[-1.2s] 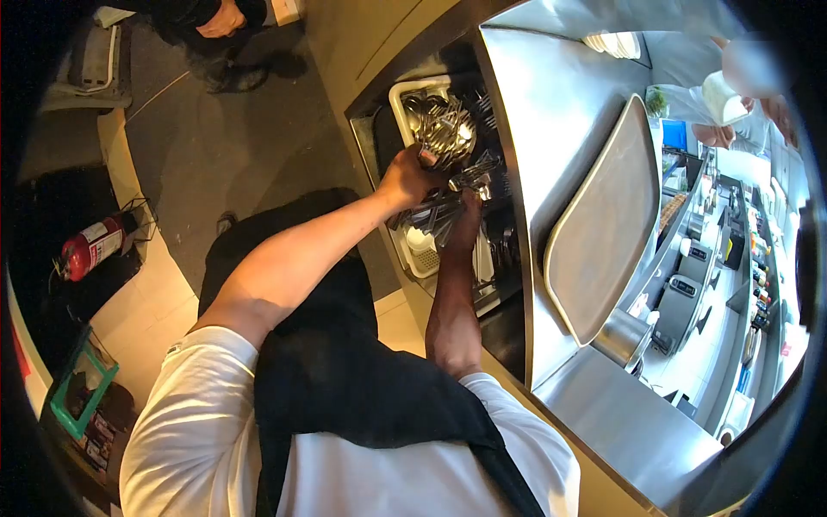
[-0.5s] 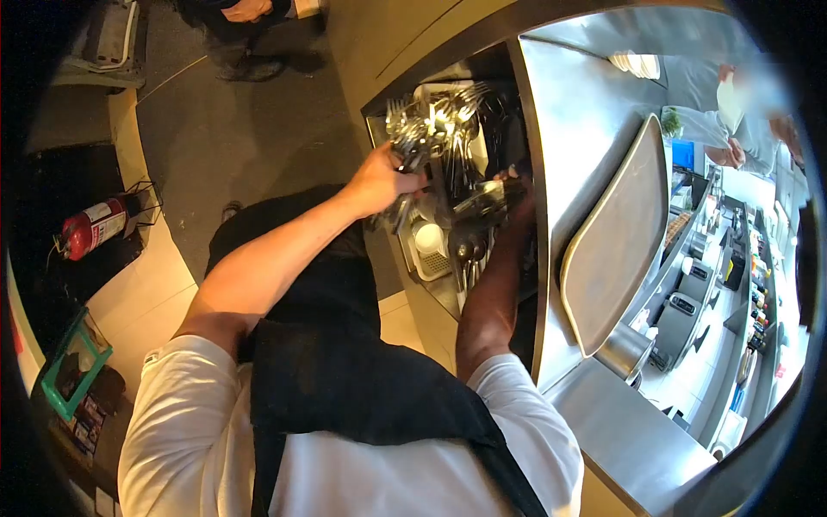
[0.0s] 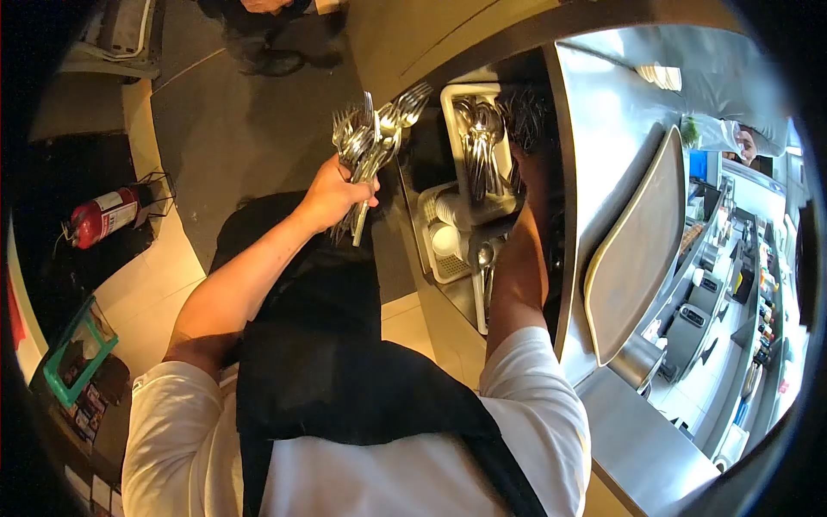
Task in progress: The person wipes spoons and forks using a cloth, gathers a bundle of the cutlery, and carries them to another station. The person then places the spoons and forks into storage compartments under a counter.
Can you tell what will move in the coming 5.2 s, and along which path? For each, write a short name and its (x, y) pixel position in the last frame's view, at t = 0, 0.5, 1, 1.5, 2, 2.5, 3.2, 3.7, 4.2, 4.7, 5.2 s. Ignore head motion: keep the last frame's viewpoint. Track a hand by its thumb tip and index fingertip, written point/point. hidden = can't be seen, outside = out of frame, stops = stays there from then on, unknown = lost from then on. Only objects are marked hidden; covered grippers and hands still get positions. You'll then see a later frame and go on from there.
large bundle of forks and spoons: (367, 149) (386, 148) (377, 157) (384, 168) (356, 264) (369, 275) (405, 276) hidden hidden hidden hidden
left hand: (373, 191)/(375, 171) (384, 188)/(387, 169) (376, 199)/(377, 180) (384, 208)/(384, 197) (338, 307)/(345, 300) (337, 310)/(340, 302) (393, 166)/(411, 188) (203, 210)/(204, 214) (216, 221)/(216, 222) (181, 261)/(185, 258) (103, 199)/(110, 199)
right hand: (520, 137)/(528, 125) (517, 135)/(528, 123) (515, 119)/(530, 102) (522, 107)/(526, 101) (336, 273)/(323, 245) (354, 273)/(351, 268) (392, 295)/(387, 280) (548, 153)/(550, 154) (548, 140)/(560, 140) (373, 162)/(413, 136) (233, 136)/(236, 144)

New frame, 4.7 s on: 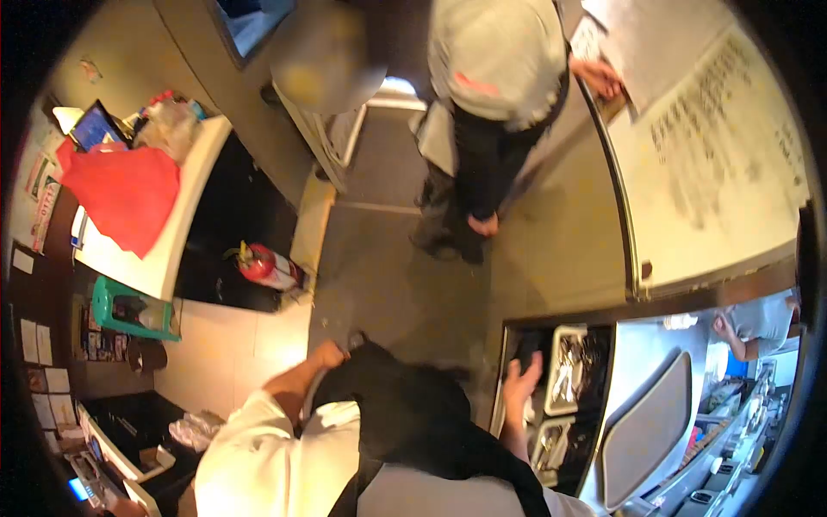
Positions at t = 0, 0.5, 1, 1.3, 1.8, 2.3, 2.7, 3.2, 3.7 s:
dark doorway curtain: (398, 36) (398, 36) (398, 36) (398, 36) (398, 36) (398, 36) (398, 36) outside outside
left hand: (344, 356)/(344, 355) (315, 274)/(315, 277) (313, 162)/(313, 168) (322, 131)/(323, 137) (347, 83)/(344, 88) (378, 65)/(374, 69) (412, 16)/(413, 20) outside outside
right hand: (518, 364)/(540, 356) (433, 307)/(431, 312) (323, 132)/(334, 135) (342, 88)/(353, 94) (407, 69)/(408, 77) (431, 83)/(433, 89) (459, 15)/(461, 21) outside outside

